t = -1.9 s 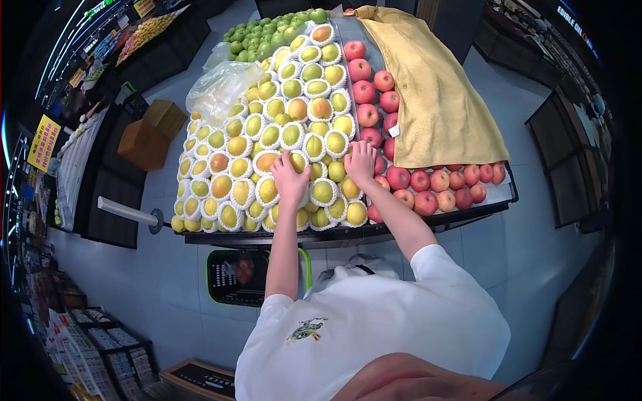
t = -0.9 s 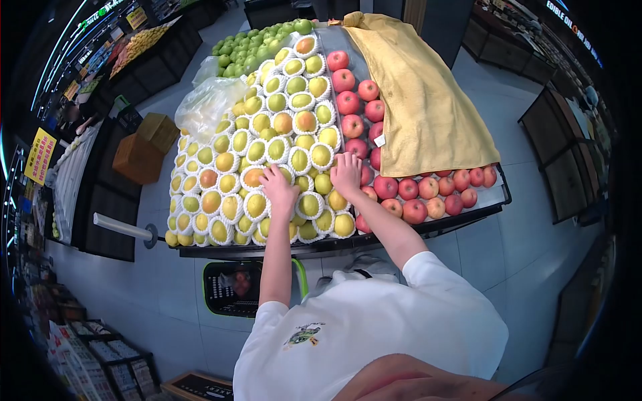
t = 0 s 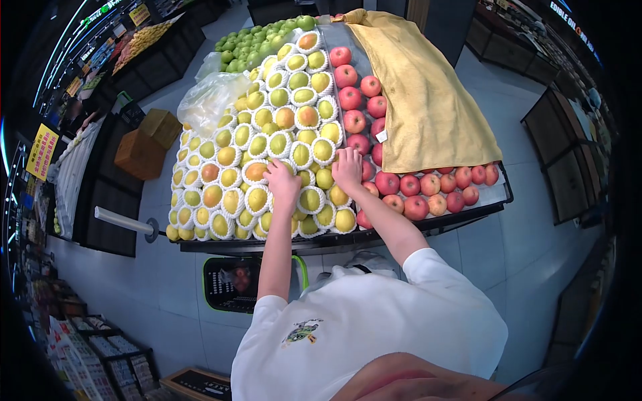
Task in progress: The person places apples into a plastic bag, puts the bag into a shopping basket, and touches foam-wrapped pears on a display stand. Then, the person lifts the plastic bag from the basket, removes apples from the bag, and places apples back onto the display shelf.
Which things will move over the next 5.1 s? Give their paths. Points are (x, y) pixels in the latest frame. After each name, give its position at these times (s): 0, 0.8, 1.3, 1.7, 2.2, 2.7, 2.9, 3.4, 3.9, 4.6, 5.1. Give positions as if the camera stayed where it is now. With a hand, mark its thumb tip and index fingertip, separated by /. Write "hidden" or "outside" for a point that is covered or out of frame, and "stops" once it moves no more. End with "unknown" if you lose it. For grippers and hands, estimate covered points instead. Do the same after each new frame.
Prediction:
left hand: (295, 178)/(275, 162) (284, 200)/(268, 191) (286, 211)/(271, 203) (285, 211)/(271, 203) (290, 211)/(272, 194) (286, 217)/(289, 186) (284, 215)/(290, 185) (284, 214)/(289, 185) (284, 215)/(289, 185) (322, 215)/(313, 188) (324, 199)/(319, 185)
right hand: (337, 162)/(338, 153) (338, 163)/(338, 154) (337, 162)/(338, 153) (338, 162)/(338, 154) (328, 156)/(333, 142) (316, 164)/(311, 143) (317, 163)/(312, 143) (318, 165)/(315, 141) (317, 165)/(318, 134) (326, 163)/(330, 147) (334, 200)/(333, 187)

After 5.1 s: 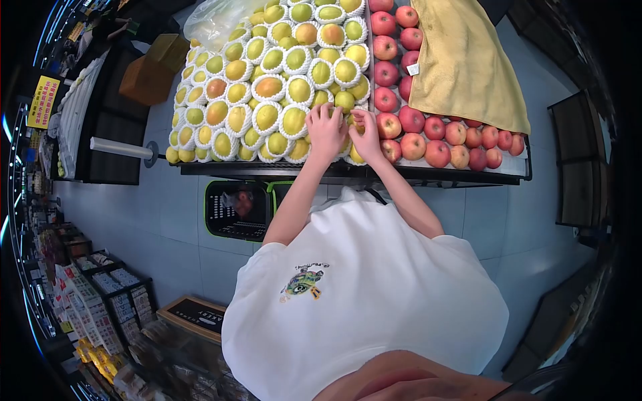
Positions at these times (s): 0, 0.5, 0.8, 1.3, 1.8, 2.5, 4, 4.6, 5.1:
black shopping basket with green rim and handle: (238, 210) (238, 210) (238, 210) (238, 210) (238, 210) (237, 215) (292, 225) (286, 224) (280, 219)
clear plastic bag of apples: (241, 203) (241, 203) (241, 203) (241, 203) (241, 203) (241, 203) (241, 203) (281, 216) (262, 221)
left hand: (342, 124)/(338, 108) (343, 119)/(339, 109) (343, 122)/(338, 114) (347, 123)/(340, 105) (296, 188)/(289, 188) (282, 250)/(296, 264) (266, 224)/(255, 227) (293, 220)/(294, 223) (284, 228)/(288, 230)
right hand: (352, 127)/(353, 112) (357, 131)/(358, 121) (356, 130)/(357, 121) (357, 130)/(355, 122) (358, 127)/(357, 119) (313, 193)/(302, 190) (313, 202)/(315, 193) (312, 203)/(313, 193) (333, 219)/(332, 207)

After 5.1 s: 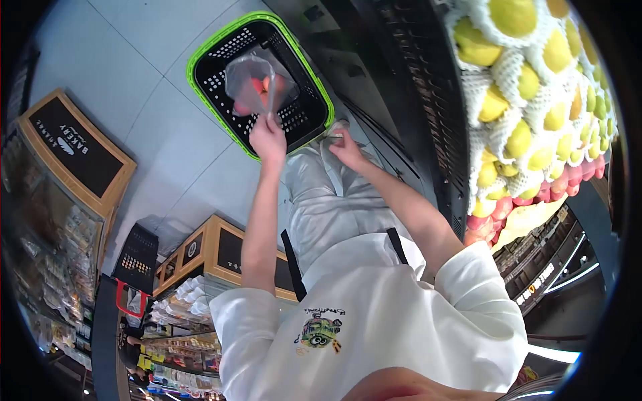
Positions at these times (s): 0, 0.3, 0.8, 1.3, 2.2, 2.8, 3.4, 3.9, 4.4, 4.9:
clear plastic bag of apples: (259, 88) (412, 284) (519, 391) (517, 356) (530, 309) (532, 298) (533, 273) (524, 284) (509, 264) (505, 266)
left hand: (271, 115)/(272, 122) (324, 249)/(329, 244) outside/(464, 381) (493, 394)/(495, 383) (530, 324)/(526, 318) (531, 303)/(527, 302) (542, 256)/(534, 254) (525, 288)/(528, 287) (504, 253)/(505, 250) (498, 258)/(503, 250)
right hand: (328, 148)/(335, 129) (329, 193)/(343, 153) (454, 335)/(489, 317) (473, 319)/(485, 308) (508, 273)/(518, 272) (505, 257)/(517, 269) (501, 253)/(510, 259) (487, 253)/(494, 256) (480, 257)/(486, 255) (489, 255)/(491, 254)

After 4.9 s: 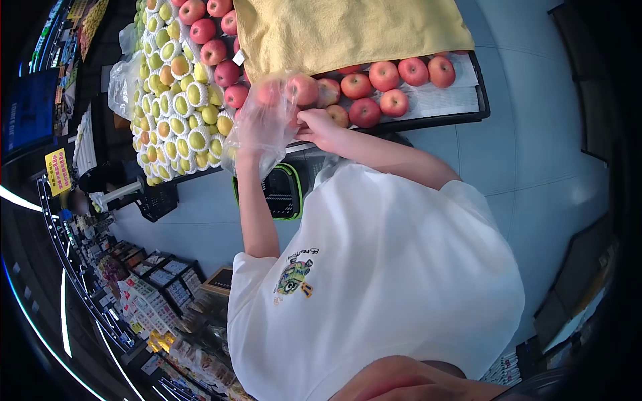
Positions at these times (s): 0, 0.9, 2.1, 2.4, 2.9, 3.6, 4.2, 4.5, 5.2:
red-orange apple: hidden (279, 118) (393, 142) (435, 141) (465, 121) (470, 67) (465, 66) stops
left hand: (278, 121)/(271, 113) (294, 129)/(273, 108) (405, 169)/(386, 117) (436, 166)/(435, 121) (470, 142)/(454, 98) (419, 124)/(401, 97) (400, 128)/(389, 112) (389, 148)/(378, 129) (277, 108)/(278, 100)
right hand: (298, 120)/(295, 119) (304, 120)/(301, 112) (411, 116)/(380, 121) (461, 132)/(441, 117) (482, 120)/(475, 112) (466, 80)/(476, 52) (463, 79)/(471, 48) (464, 81)/(482, 53) (314, 108)/(301, 77)

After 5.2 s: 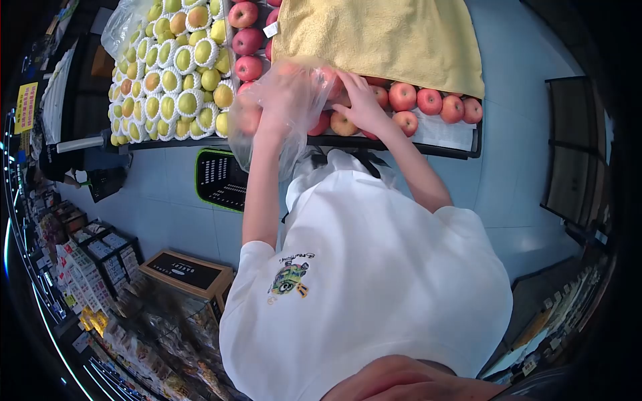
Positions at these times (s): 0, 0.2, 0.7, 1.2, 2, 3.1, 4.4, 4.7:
clear plastic bag of apples: (281, 110) (293, 106) (296, 100) (298, 96) (281, 102) stops
red-orange apple: hidden hidden hidden (271, 96) (383, 159) (465, 137) (472, 138) (471, 139)
left hand: (301, 93)/(302, 86) (316, 91)/(319, 69) (324, 89)/(325, 65) (266, 121)/(255, 71) (364, 166)/(394, 130) (419, 138)/(423, 121) (344, 148)/(332, 143) (274, 107)/(270, 92)
right hand: (337, 106)/(337, 71) (337, 103)/(341, 67) (343, 98)/(341, 73) (338, 87)/(341, 71) (353, 171)/(397, 132) (463, 143)/(483, 131) (467, 133)/(490, 128) (422, 100)/(431, 89)

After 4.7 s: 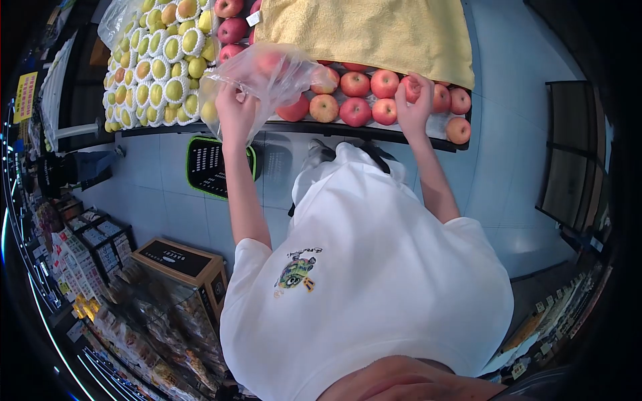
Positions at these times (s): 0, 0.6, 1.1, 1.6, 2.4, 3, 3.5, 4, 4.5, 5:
clear plastic bag of apples: (259, 85) (263, 82) (264, 76) (258, 86) (258, 86) (258, 86) (258, 86) (258, 86) (263, 87) (238, 96)
red apple with a yellow-green patch: (269, 62) (268, 65) (234, 119) (337, 104) (433, 124) stops
left hand: (249, 91)/(245, 77) (281, 72)/(273, 51) (254, 148)/(211, 105) (294, 102)/(346, 96) (437, 144)/(435, 109) (437, 141)/(438, 116) (438, 142)/(437, 117) (347, 122)/(336, 119) (280, 72)/(273, 67) (271, 90)/(262, 77)
right hand: (400, 85)/(410, 74) (306, 88)/(312, 61) (303, 84)/(309, 59) (374, 86)/(358, 73) (445, 139)/(449, 134) (438, 142)/(448, 133) (450, 148)/(456, 142) (421, 118)/(424, 110) (331, 109)/(330, 100) (288, 86)/(291, 59)

